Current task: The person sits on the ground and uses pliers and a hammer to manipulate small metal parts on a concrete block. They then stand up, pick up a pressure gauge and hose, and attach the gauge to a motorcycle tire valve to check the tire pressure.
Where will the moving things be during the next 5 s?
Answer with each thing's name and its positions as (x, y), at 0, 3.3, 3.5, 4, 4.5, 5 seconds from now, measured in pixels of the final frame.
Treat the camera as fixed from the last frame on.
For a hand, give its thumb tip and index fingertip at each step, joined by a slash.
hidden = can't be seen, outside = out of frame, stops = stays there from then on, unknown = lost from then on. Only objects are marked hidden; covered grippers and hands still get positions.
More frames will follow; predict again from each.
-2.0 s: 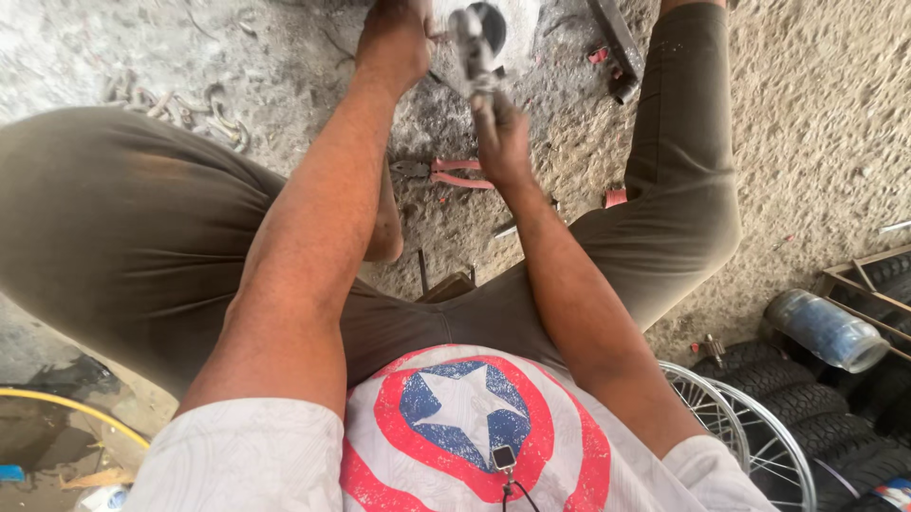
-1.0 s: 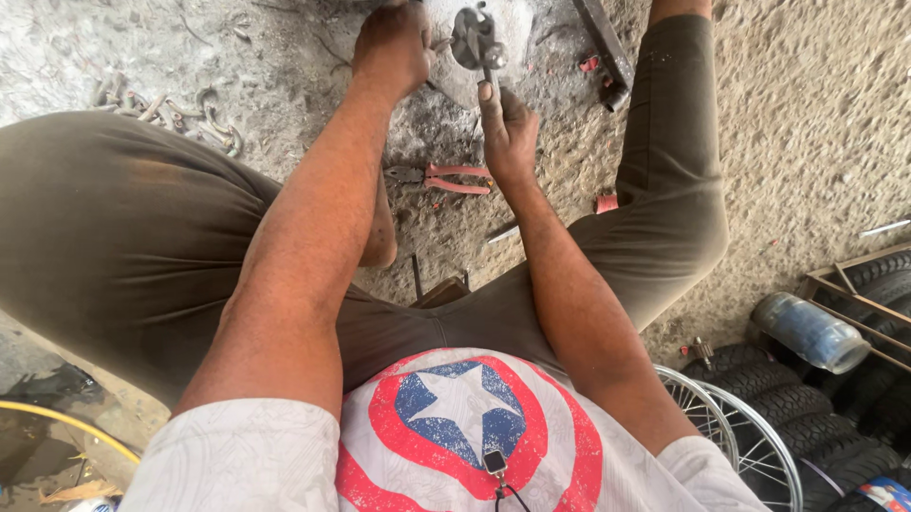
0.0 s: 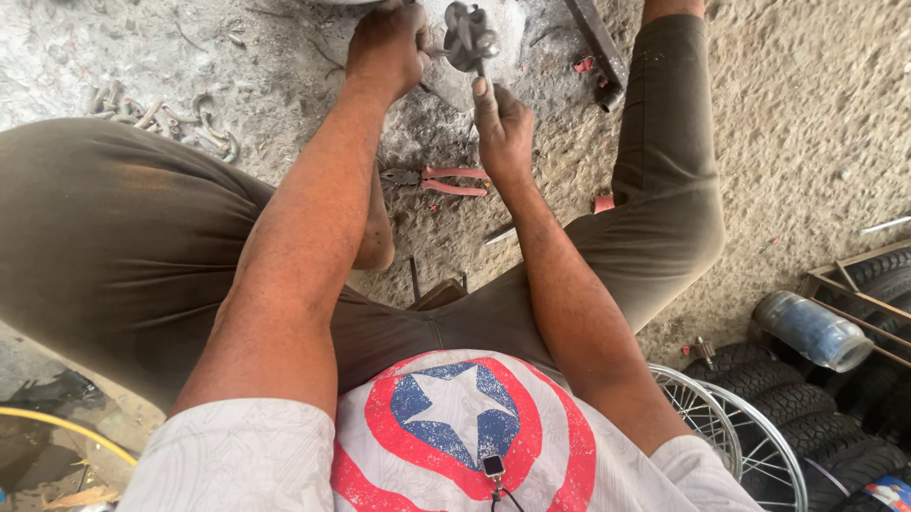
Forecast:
ball-peen hammer with metal handle: (478, 63) (430, 112) stops
small metal part with thin wire: (434, 51) hidden hidden (461, 53) hidden hidden
left hand: (416, 49)/(420, 46) (480, 0)/outside (478, 5)/outside (461, 18)/outside (461, 21)/outside (456, 21)/outside
right hand: (481, 84)/(471, 104) (478, 40)/(478, 42) (481, 45)/(482, 41) (473, 50)/(478, 51) (476, 54)/(480, 50) (470, 45)/(471, 47)

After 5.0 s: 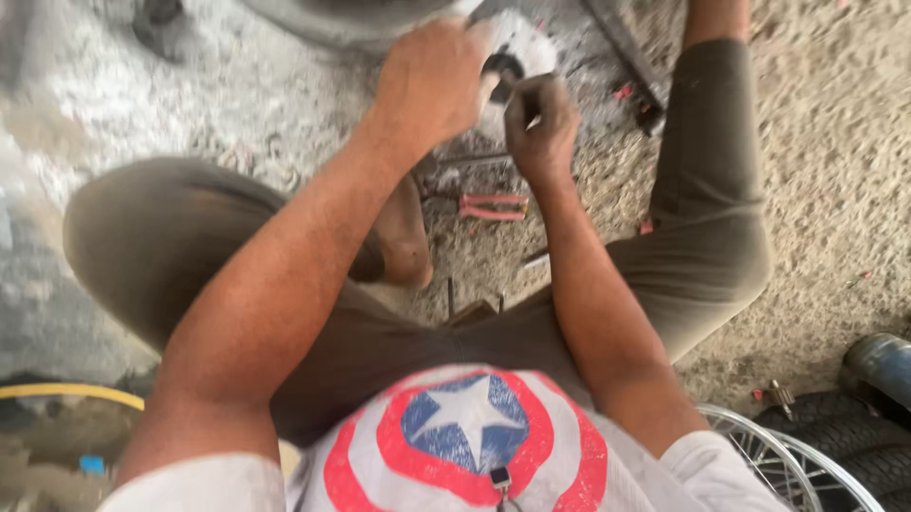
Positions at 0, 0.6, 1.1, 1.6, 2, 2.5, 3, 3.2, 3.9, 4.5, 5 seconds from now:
small metal part with thin wire: hidden hidden hidden hidden hidden hidden hidden hidden hidden (483, 92) (501, 74)
left hand: (494, 79)/(475, 53) (490, 81)/(471, 51) (486, 87)/(467, 60) (486, 88)/(469, 64) (487, 90)/(468, 63) (484, 95)/(468, 68) (486, 98)/(470, 70) (480, 95)/(471, 68) (471, 96)/(467, 76) (482, 94)/(469, 74) (503, 86)/(505, 69)

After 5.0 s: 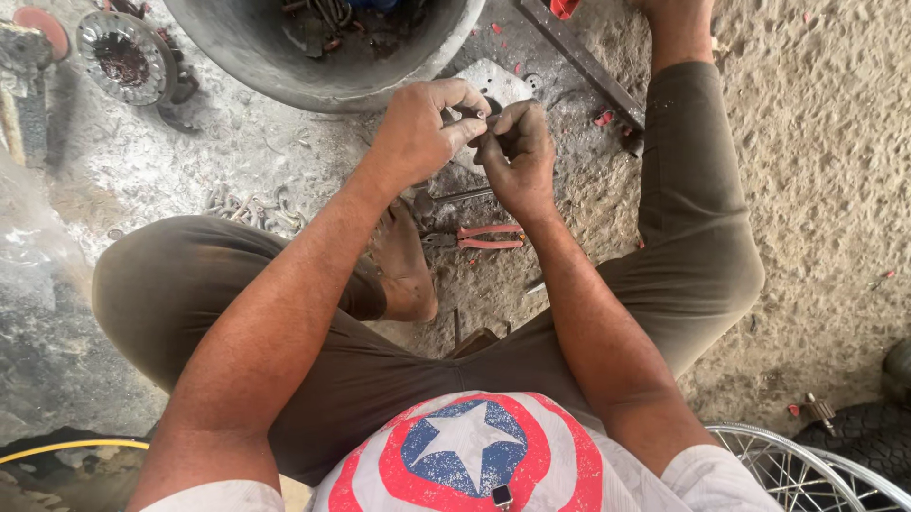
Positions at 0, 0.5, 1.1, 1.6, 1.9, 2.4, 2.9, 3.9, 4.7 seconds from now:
pink-handled pliers: (471, 238) (471, 238) (471, 238) (471, 238) (471, 238) (471, 238) (471, 238) (512, 254) (519, 167)
left hand: (480, 127)/(481, 112) (471, 119)/(473, 118) (469, 127)/(477, 117) (469, 127)/(475, 118) (470, 139)/(472, 124) (433, 136)/(440, 124) (426, 130)/(436, 103) (478, 122)/(477, 115) (431, 116)/(435, 108)
right hand: (487, 135)/(501, 125) (505, 128)/(499, 118) (498, 129)/(492, 122) (491, 132)/(489, 126) (494, 131)/(490, 123) (495, 131)/(490, 125) (495, 129)/(488, 123) (468, 244)/(462, 235) (492, 191)/(490, 196)

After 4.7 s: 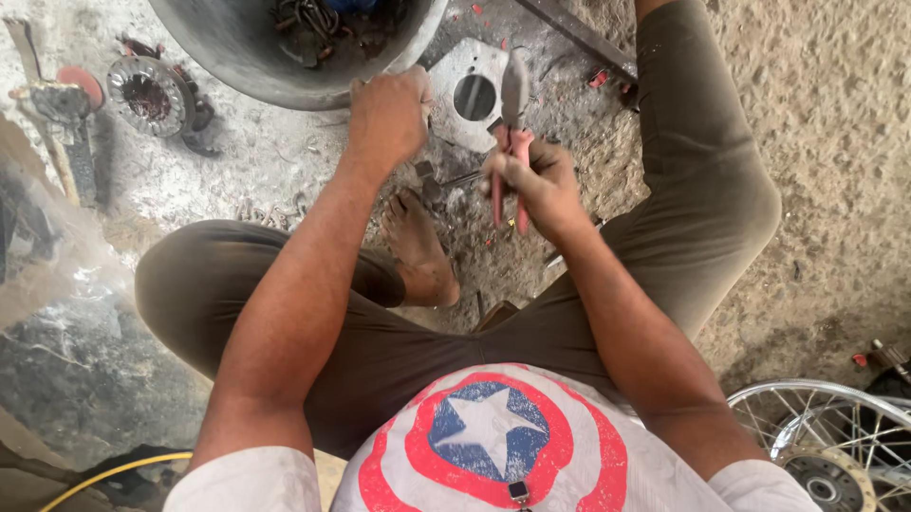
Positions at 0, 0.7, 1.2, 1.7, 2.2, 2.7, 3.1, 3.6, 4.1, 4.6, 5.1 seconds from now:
pink-handled pliers: (512, 135) (490, 129) (495, 113) (476, 140) (512, 116) (517, 98) (536, 86) (500, 121) (496, 90) (502, 90) (496, 95)
left hand: (424, 103)/(427, 94) (424, 101)/(411, 44) (429, 84)/(418, 36) (423, 87)/(412, 39) (458, 62)/(451, 39) (493, 34)/(490, 37) (495, 35)/(491, 38) (472, 33)/outside (434, 37)/(451, 34) (419, 29)/(436, 28) (424, 32)/(438, 27)
right hand: (492, 165)/(491, 171) (486, 156)/(496, 162) (485, 158)/(500, 167) (484, 169)/(499, 176) (497, 155)/(515, 130) (530, 116)/(537, 115) (531, 113)/(537, 120) (521, 147)/(540, 146) (493, 142)/(498, 131) (496, 144)/(501, 128) (496, 146)/(507, 136)

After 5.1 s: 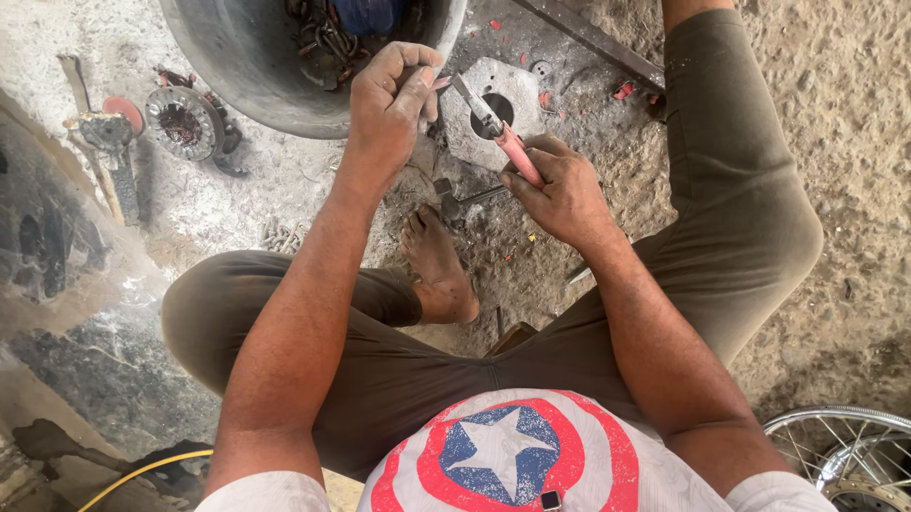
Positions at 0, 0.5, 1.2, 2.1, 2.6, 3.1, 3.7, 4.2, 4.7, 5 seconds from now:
pink-handled pliers: (501, 131) (504, 132) (491, 153) (500, 124) (497, 123) (503, 122) (503, 132) (499, 139) (506, 120) (539, 106)
left hand: (428, 70)/(442, 65) (431, 65)/(440, 82) (424, 66)/(439, 114) (424, 59)/(433, 104) (433, 64)/(438, 104) (426, 63)/(436, 112) (437, 71)/(430, 120) (426, 64)/(429, 109) (446, 76)/(432, 99) (452, 106)/(432, 126)
right hand: (504, 177)/(516, 166) (505, 174)/(520, 165) (496, 213)/(498, 220) (497, 169)/(514, 154) (493, 165)/(509, 147) (496, 163)/(509, 150) (497, 177)/(505, 157) (488, 196)/(497, 201) (502, 173)/(501, 169) (522, 151)/(526, 152)

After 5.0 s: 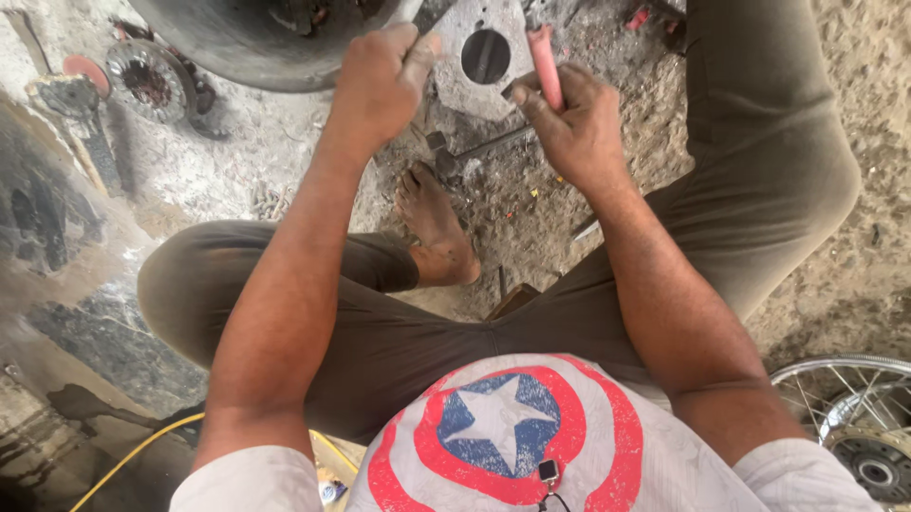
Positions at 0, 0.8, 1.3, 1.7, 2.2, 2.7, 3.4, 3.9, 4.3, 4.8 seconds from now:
pink-handled pliers: (538, 37) (485, 72) (500, 64) (494, 63) (497, 65) (496, 68) (508, 54) (507, 53) (513, 57) (508, 62)
small metal part with thin wire: hidden (423, 39) (409, 14) (415, 14) (416, 16) (417, 17) (418, 1) (422, 12) (421, 16) (420, 20)
left hand: (437, 42)/(417, 67) (407, 17)/(412, 63) outside/(391, 49) outside/(395, 57) outside/(401, 54) outside/(412, 37) outside/(407, 51) (397, 0)/(404, 56) (402, 7)/(404, 63) (402, 7)/(411, 54)
right hand: (520, 93)/(525, 93) (485, 123)/(507, 124) (502, 120)/(517, 99) (502, 116)/(515, 88) (508, 112)/(520, 80) (506, 110)/(527, 98) (508, 103)/(527, 83) (517, 102)/(532, 83) (527, 97)/(544, 89) (524, 98)/(540, 83)

